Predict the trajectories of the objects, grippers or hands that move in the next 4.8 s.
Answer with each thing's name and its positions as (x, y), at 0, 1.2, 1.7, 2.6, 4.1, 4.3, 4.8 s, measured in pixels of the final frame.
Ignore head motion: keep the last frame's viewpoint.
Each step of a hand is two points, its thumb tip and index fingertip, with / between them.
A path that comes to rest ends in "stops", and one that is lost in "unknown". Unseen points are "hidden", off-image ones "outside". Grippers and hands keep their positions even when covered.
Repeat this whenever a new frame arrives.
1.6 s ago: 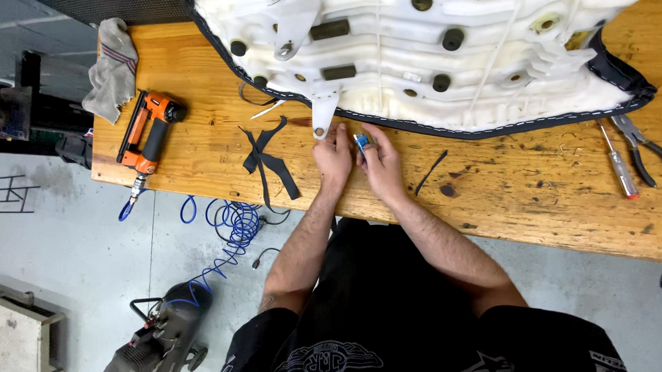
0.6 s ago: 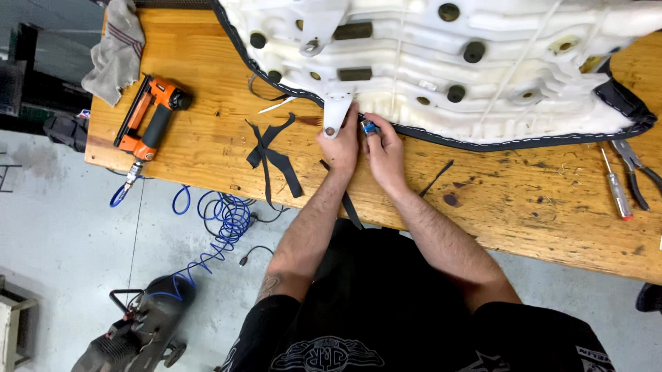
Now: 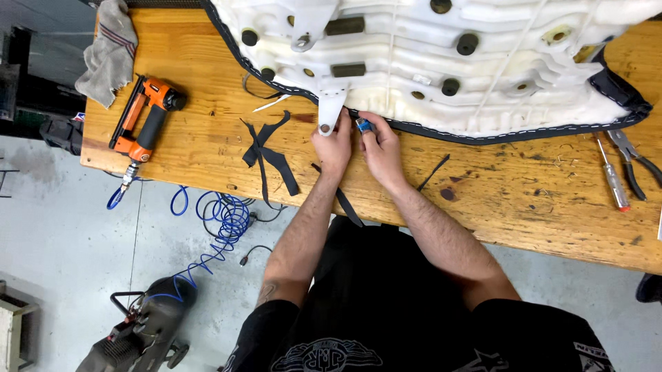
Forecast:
blue lighter: (364, 126) (365, 128) (367, 122) (369, 120) (368, 112) stops
left hand: (344, 113)/(345, 127) (346, 127)/(348, 135) (350, 110)/(346, 127) stops
right hand: (366, 133)/(359, 113) (367, 135)/(360, 117) (367, 130)/(361, 109) (367, 120)/(363, 110) (366, 108)/(368, 102) (365, 108)/(366, 102) (361, 108)/(363, 101)

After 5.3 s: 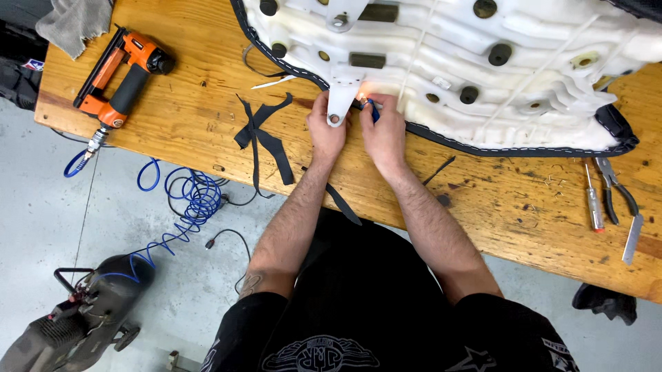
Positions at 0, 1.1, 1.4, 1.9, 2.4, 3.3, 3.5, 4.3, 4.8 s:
blue lighter: (373, 109) (369, 107) (383, 115) (379, 130) (391, 131) (378, 154) (371, 156) (373, 133) (381, 130)
left hand: (341, 108)/(339, 97) (338, 106)/(337, 97) (340, 107)/(336, 97) (350, 103)/(339, 99) (362, 112)/(361, 113) (345, 159)/(347, 151) (343, 156)/(347, 155) (334, 77)/(325, 79) outside
right hand: (371, 104)/(372, 97) (368, 102)/(368, 94) (379, 120)/(388, 100) (374, 137)/(380, 118) (387, 132)/(394, 111) (375, 147)/(376, 138) (370, 149)/(371, 140) (369, 138)/(371, 118) (379, 135)/(382, 117)

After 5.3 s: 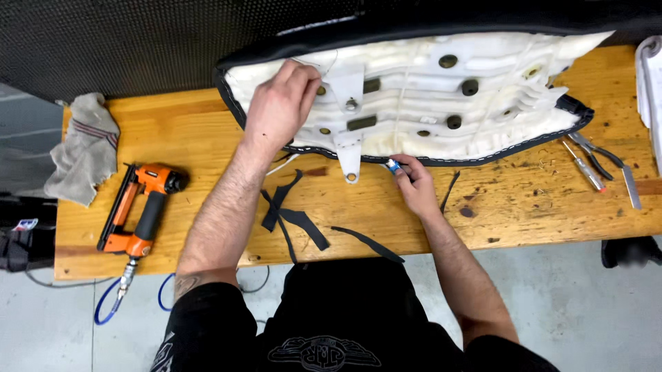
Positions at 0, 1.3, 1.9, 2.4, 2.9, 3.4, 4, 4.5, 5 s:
blue lighter: (396, 168) (337, 146) (330, 146) (319, 114) (324, 102) (307, 125) (328, 89) (346, 57) (363, 55)
left hand: (318, 81)/(313, 79) (313, 79)/(324, 66) (316, 69)/(315, 68) (308, 78)/(308, 75) (303, 75)/(303, 73) (296, 69)/(298, 68) (311, 76)/(310, 74) (302, 74)/(301, 77) (299, 70)/(298, 74)
right hand: (397, 170)/(391, 158) (336, 155)/(332, 126) (334, 147)/(329, 122) (323, 112)/(317, 89) (327, 100)/(322, 86) (322, 116)/(311, 93) (346, 58)/(331, 46) (349, 63)/(343, 46) (367, 66)/(362, 41)

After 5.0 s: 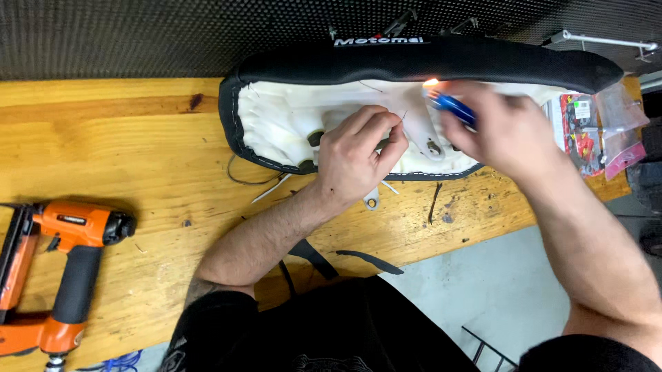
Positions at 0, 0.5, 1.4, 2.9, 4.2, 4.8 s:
blue lighter: (451, 105) (478, 199) (373, 226) (364, 173) (352, 116) (363, 160)
left hand: (392, 120)/(395, 127) (431, 212)/(420, 219) (339, 110)/(356, 96) (338, 94)/(339, 95) (339, 116)/(341, 117) (354, 174)/(351, 168)
right hand: (451, 117)/(457, 92) (459, 206)/(465, 206) (357, 232)/(362, 245) (374, 159)/(346, 170) (349, 115)/(353, 97) (360, 163)/(369, 139)

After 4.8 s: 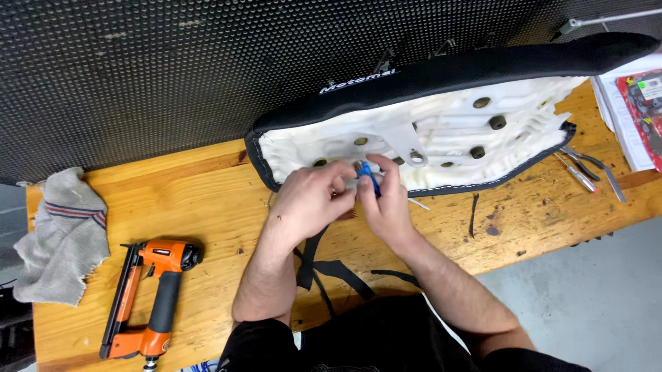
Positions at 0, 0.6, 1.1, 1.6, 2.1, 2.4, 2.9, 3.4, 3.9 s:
blue lighter: (368, 176) (440, 167) (381, 194) (265, 172) (276, 163) (272, 160) (270, 159) stops
left hand: (353, 187)/(352, 183) (374, 191)/(370, 198) (389, 204)/(390, 190) (269, 172)/(277, 173) (265, 156)/(286, 169) (260, 151)/(282, 165) (260, 150)/(283, 164) stops
right hand: (365, 179)/(370, 157) (445, 169)/(439, 163) (400, 204)/(405, 177) (376, 252)/(368, 242) (378, 257)/(371, 257) (377, 255)/(371, 256) stops

